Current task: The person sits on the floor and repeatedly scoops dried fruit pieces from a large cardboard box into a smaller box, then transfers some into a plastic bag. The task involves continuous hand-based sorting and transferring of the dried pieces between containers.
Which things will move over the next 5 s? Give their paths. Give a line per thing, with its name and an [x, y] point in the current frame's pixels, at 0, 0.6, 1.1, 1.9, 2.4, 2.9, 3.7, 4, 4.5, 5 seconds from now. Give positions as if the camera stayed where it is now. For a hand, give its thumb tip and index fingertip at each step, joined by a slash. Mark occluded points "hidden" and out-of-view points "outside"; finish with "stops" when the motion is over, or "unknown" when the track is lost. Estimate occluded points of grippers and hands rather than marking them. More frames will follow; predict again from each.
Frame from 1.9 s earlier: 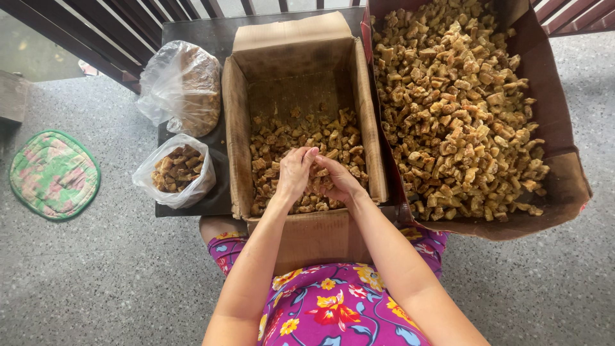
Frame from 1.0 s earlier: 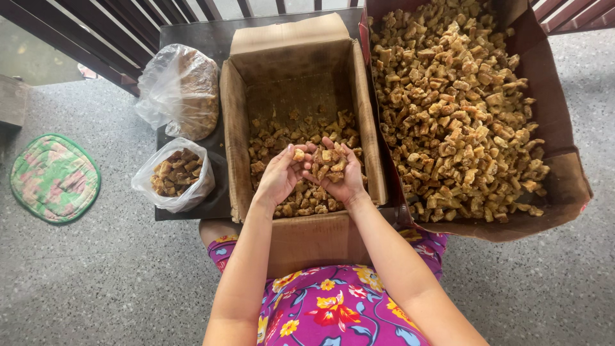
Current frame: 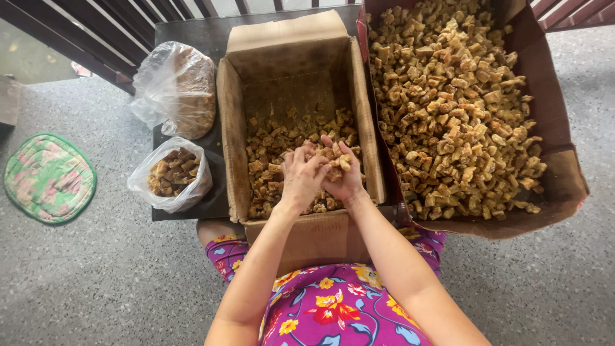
handful of golden-brown dried pieces: [334, 162] [329, 161] [393, 127] hidden hidden hidden hidden hidden hidden hidden
handful of golden-brown dried pieces: hidden hidden hidden hidden hidden [306, 195] [321, 169] [327, 159] [338, 156] [322, 163]
left hand: [327, 169]/[325, 163] [294, 160]/[286, 144] [282, 181]/[273, 166] [313, 169]/[289, 138] [298, 195]/[285, 174] [305, 208]/[303, 182] [316, 150]/[317, 142] [286, 169]/[280, 159] [307, 211]/[300, 184] [311, 180]/[310, 151]
right hand: [341, 142]/[323, 137] [347, 141]/[328, 136] [403, 103]/[394, 106] [319, 127]/[328, 103] [311, 181]/[320, 155] [316, 192]/[308, 180] [334, 140]/[309, 142] [348, 136]/[327, 136] [354, 141]/[340, 132] [339, 140]/[315, 135]

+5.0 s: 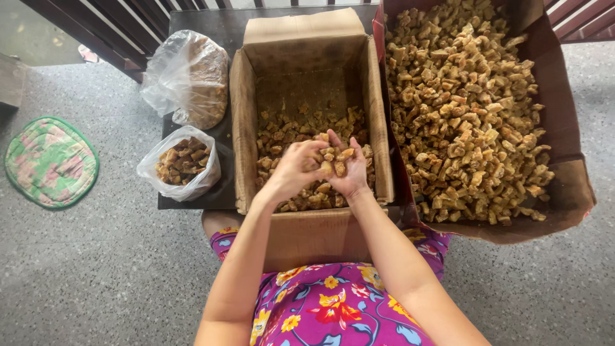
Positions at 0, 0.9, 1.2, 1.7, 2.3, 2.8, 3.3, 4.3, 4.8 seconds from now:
handful of golden-brown dried pieces: [335, 160] [339, 155] [338, 155] [333, 161] [334, 158] [336, 159] [459, 88] hidden hidden
left hand: [325, 176]/[325, 147] [275, 162]/[273, 152] [271, 171]/[271, 170] [325, 142]/[327, 136] [317, 139]/[327, 136] [282, 176]/[283, 170] [277, 172]/[275, 162] [268, 173]/[264, 162] [268, 174]/[267, 163]
right hand: [353, 137]/[330, 131] [354, 136]/[334, 129] [355, 134]/[335, 129] [348, 135]/[322, 136] [350, 135]/[327, 132] [348, 138]/[333, 137] [509, 69]/[468, 76] [335, 180]/[346, 151] [333, 202]/[346, 174]

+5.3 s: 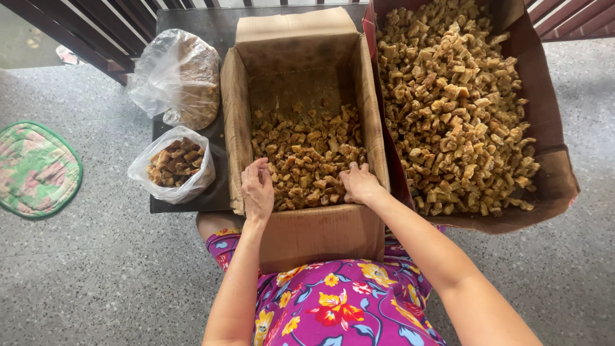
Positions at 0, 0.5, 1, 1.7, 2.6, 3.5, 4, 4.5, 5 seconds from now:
handful of golden-brown dried pieces: hidden [320, 164] [324, 150] [433, 119] hidden hidden hidden hidden hidden
left hand: [266, 171]/[265, 159] [286, 165]/[284, 156] [304, 155]/[302, 143] [309, 169]/[310, 159] [338, 153]/[340, 140] [299, 158]/[305, 159] [290, 155]/[300, 157] [294, 158]/[304, 160] [295, 159]/[302, 160]
right hand: [348, 196]/[346, 178] [326, 147]/[314, 148] [352, 134]/[319, 130] [446, 104]/[428, 102] [371, 130]/[367, 125] [318, 153]/[312, 151] [323, 152]/[317, 148] [314, 156]/[306, 158] [310, 161]/[307, 163]

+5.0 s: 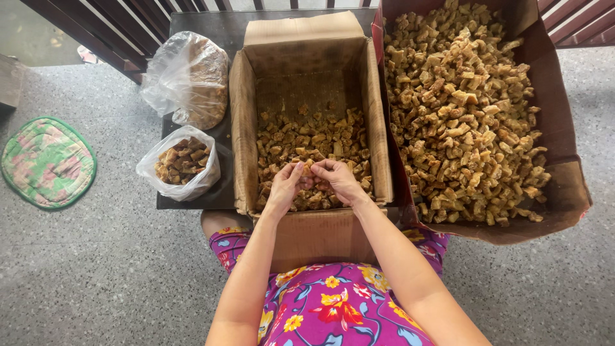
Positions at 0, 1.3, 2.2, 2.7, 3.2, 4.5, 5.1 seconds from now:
handful of golden-brown dried pieces: [308, 169] [343, 164] [346, 163] [318, 165] [337, 158] [341, 160] [343, 155]
left hand: [299, 163]/[307, 165] [295, 122]/[293, 117] [298, 181]/[305, 170] [308, 167]/[310, 134] [304, 177]/[297, 159] [289, 141]/[288, 132] [298, 171]/[295, 167]
right hand: [315, 166]/[311, 168] [353, 144]/[343, 146] [361, 140]/[349, 137] [329, 148]/[314, 152] [351, 142]/[339, 138] [358, 139]/[346, 133] [354, 136]/[344, 128]

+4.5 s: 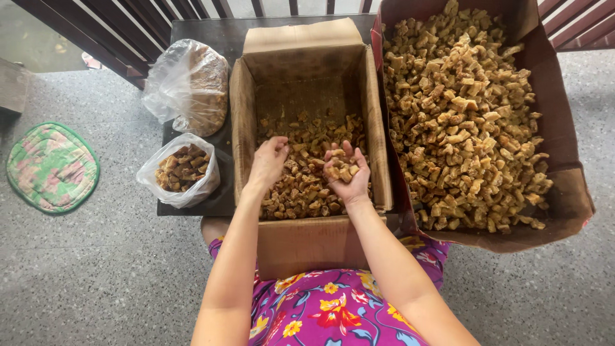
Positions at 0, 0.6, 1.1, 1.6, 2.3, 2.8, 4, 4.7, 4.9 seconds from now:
handful of golden-brown dried pieces: [341, 166] [343, 162] [328, 167] [323, 168] [361, 159] hidden hidden hidden hidden
left hand: [289, 147]/[288, 138] [298, 177]/[295, 173] [290, 127]/[302, 132] [287, 140]/[299, 134] [286, 183]/[287, 176] [276, 184]/[272, 170] [284, 181]/[283, 175] [283, 180]/[283, 173] [280, 177]/[277, 168]
right hand: [358, 145]/[346, 140] [353, 142]/[343, 135] [348, 144]/[323, 143] [343, 145]/[318, 145] [377, 136]/[357, 139] [468, 122]/[497, 110] [319, 175]/[325, 158] [354, 141]/[327, 138] [362, 140]/[332, 136]

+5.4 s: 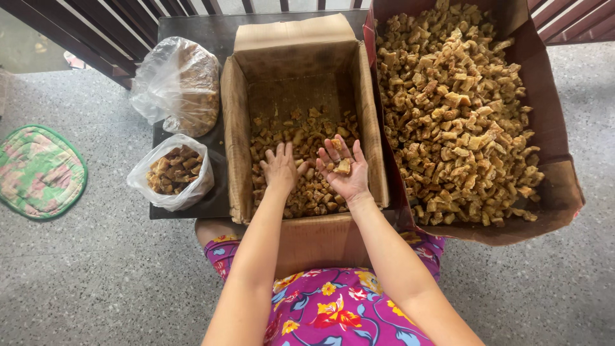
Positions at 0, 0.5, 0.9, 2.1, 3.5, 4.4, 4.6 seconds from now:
handful of golden-brown dried pieces: hidden hidden hidden hidden hidden [314, 120] [320, 136]
left hand: [307, 164]/[287, 142] [285, 158]/[283, 165] [312, 147]/[315, 143] [275, 183]/[274, 171] [271, 132]/[278, 114] [306, 128]/[308, 115] [298, 112]/[296, 98]
right hand: [359, 141]/[339, 137] [355, 140]/[331, 136] [349, 140]/[317, 140] [347, 139]/[330, 140] [326, 127]/[321, 108] [333, 101]/[318, 105] [335, 114]/[314, 118]

